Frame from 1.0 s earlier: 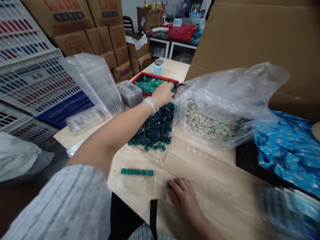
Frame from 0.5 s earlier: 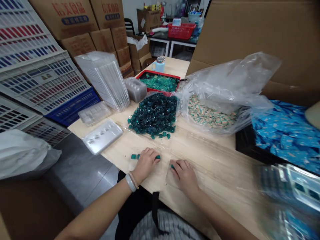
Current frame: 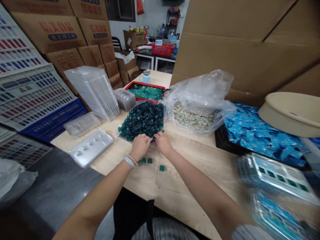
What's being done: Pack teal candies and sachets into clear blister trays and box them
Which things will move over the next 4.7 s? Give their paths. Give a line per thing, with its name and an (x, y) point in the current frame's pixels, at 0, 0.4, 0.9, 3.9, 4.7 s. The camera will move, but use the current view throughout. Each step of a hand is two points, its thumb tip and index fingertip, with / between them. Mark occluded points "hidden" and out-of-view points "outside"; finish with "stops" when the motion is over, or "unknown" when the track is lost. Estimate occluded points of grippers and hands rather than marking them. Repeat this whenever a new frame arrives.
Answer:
teal square candy: hidden (157, 136) (186, 158) (214, 172) hidden
teal square candy: hidden (149, 137) (162, 154) hidden hidden
left hand: (150, 141)/(149, 143) (153, 138)/(151, 136) (164, 161)/(162, 155) (227, 163)/(214, 159) outside
right hand: (154, 140)/(154, 141) (160, 137)/(160, 134) (190, 161)/(187, 157) outside outside

